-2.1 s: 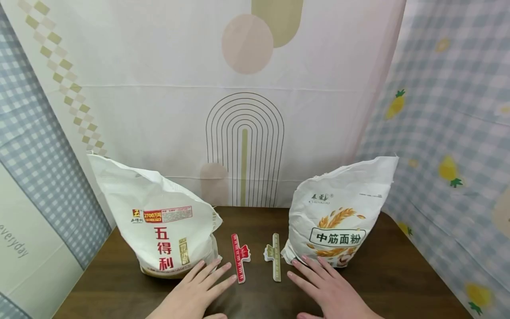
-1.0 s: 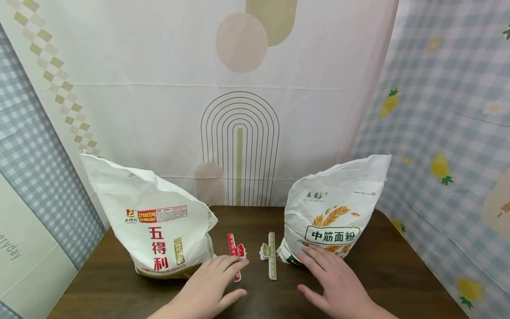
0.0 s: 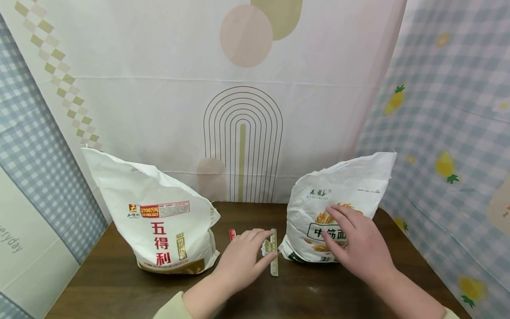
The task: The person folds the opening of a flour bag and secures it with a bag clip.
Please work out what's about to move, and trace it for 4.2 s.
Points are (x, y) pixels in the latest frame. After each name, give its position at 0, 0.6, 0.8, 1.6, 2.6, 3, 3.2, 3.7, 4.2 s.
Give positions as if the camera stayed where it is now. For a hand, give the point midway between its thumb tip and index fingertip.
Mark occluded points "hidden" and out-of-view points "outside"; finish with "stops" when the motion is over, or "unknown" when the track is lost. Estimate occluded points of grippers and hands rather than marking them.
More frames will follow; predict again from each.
left hand: (277, 241) (287, 220) (291, 211) (302, 191) (300, 190) (300, 184) (303, 186) (306, 192) (306, 193)
right hand: (326, 220) (341, 189) (342, 178) (338, 165) (340, 164) (343, 167) (346, 168) (351, 170) (345, 161)

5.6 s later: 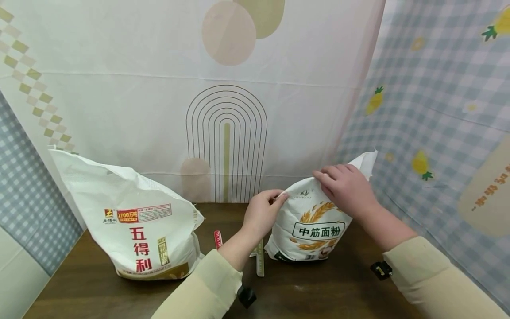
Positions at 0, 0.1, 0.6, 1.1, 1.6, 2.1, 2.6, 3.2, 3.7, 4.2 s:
left hand: (290, 194) (290, 194) (290, 194) (283, 194) (272, 200) (263, 223) (255, 241) (255, 245) (256, 245) (256, 237)

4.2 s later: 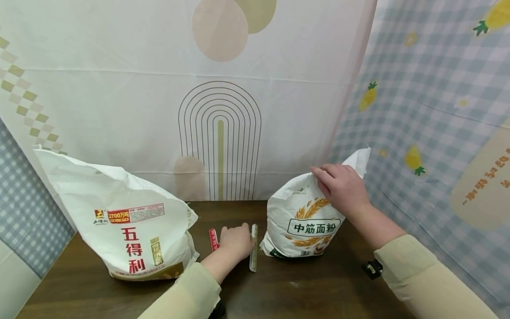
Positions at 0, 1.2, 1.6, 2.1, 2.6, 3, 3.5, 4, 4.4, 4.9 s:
beige bag clip: (253, 247) (253, 241) (250, 235) (250, 229) (251, 222) (254, 216) (258, 205) (262, 205) (268, 203) (276, 198)
left hand: (252, 235) (252, 235) (251, 226) (248, 224) (249, 218) (252, 214) (255, 204) (258, 203) (266, 201) (271, 199)

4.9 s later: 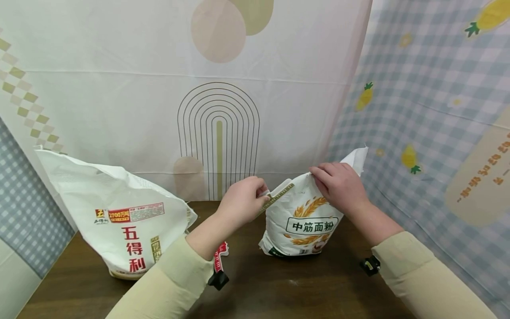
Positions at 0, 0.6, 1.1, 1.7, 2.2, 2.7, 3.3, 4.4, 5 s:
beige bag clip: (274, 196) (281, 192) (287, 189) stops
left hand: (269, 198) (275, 193) (278, 192) (283, 190) stops

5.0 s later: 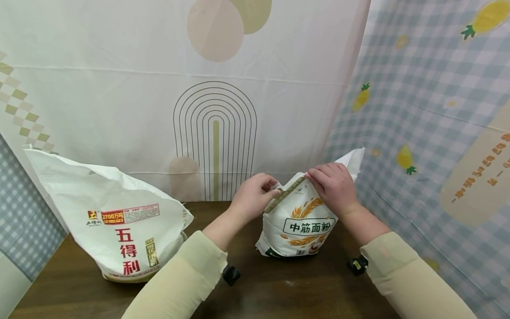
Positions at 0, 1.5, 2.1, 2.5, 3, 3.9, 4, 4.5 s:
left hand: (281, 189) (283, 189) (281, 193) (276, 196) (265, 206) (230, 251) (225, 252) (203, 244)
right hand: (308, 175) (309, 173) (310, 172) (312, 172) (310, 194) (278, 250) (275, 251) (261, 249)

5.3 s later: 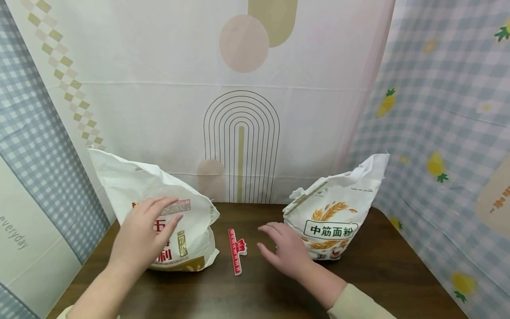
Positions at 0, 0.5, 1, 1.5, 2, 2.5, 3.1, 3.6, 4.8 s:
left hand: (182, 208) (156, 182) (164, 175) (162, 177) (165, 176) (160, 175) (161, 178) (164, 182) (163, 184)
right hand: (260, 236) (237, 222) (213, 205) (212, 201) (208, 204) (204, 211) (202, 208) (202, 203) (207, 212)

